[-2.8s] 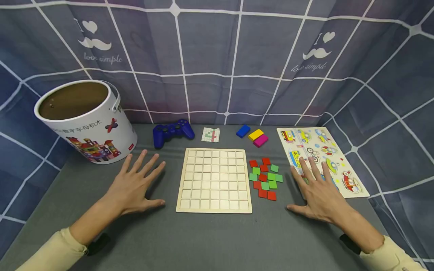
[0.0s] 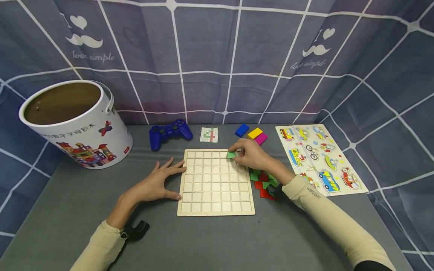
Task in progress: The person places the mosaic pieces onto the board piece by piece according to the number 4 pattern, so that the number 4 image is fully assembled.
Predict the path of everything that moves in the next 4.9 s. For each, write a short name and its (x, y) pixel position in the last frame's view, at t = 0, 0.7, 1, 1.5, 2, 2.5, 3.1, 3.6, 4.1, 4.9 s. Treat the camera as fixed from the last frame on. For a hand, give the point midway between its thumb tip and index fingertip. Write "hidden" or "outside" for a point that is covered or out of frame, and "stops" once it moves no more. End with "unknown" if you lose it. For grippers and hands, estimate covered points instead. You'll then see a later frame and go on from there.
green mosaic tile: hidden hidden hidden hidden hidden (275, 167) (276, 164) (258, 158) (238, 158) (218, 160)
right hand: (230, 156) (222, 154) (221, 156) (228, 153) (254, 156) (276, 166) (276, 166) (258, 159) (238, 159) (217, 161)

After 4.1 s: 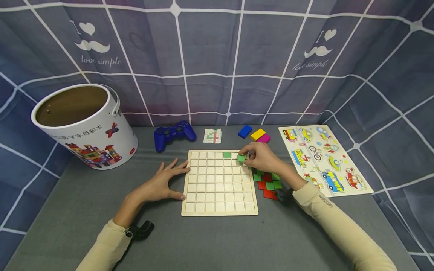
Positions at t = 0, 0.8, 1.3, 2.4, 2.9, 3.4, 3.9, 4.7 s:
green mosaic tile: (241, 159) (221, 161) stops
green mosaic tile: (275, 177) hidden hidden (275, 176) (276, 173) (277, 171) (253, 166) (217, 168)
right hand: (241, 159) (220, 162) (216, 163) (273, 174) (275, 175) (275, 173) (251, 169) (214, 170)

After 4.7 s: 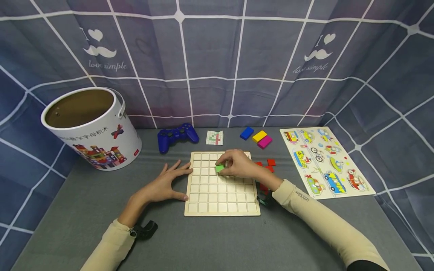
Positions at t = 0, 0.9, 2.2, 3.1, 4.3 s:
green mosaic tile: (279, 186) (279, 186) (279, 186) (279, 180) (247, 177)
right hand: (216, 171) (209, 174) (278, 180) (278, 182) (244, 179)

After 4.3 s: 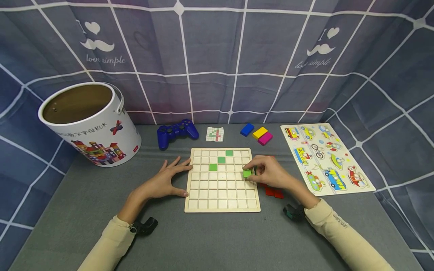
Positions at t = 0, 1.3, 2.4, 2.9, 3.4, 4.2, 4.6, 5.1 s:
green mosaic tile: (247, 174) (206, 174) stops
green mosaic tile: (260, 175) (260, 175) (260, 175) (260, 175) (260, 175) (259, 172) (257, 172) (232, 175)
right hand: (245, 176) (203, 176) (238, 166) (254, 176) (256, 176) (257, 174) (255, 174) (231, 178)

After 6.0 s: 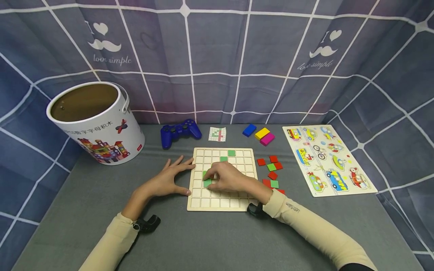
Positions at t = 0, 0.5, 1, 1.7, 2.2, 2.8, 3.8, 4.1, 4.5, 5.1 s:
green mosaic tile: (272, 167) (272, 167) (272, 167) (272, 167) (271, 166) (258, 165) (221, 182) (217, 182) stops
right hand: (203, 187) (206, 185) (248, 170) (271, 167) (270, 167) (257, 167) (221, 183) (215, 184) (213, 186) (241, 176)

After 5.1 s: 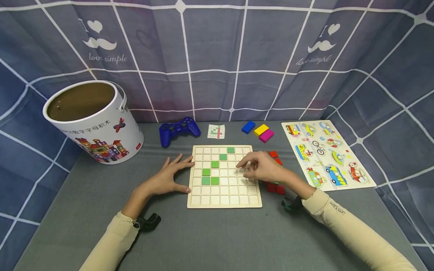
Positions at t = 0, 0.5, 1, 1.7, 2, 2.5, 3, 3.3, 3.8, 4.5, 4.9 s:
green mosaic tile: (274, 180) (274, 180) (277, 180) (282, 177) (277, 172) (254, 173) (231, 180) (225, 181) stops
right hand: (240, 173) (269, 178) (277, 180) (282, 179) (277, 175) (253, 176) (231, 182) (224, 183) (223, 183) (265, 157) (272, 154)

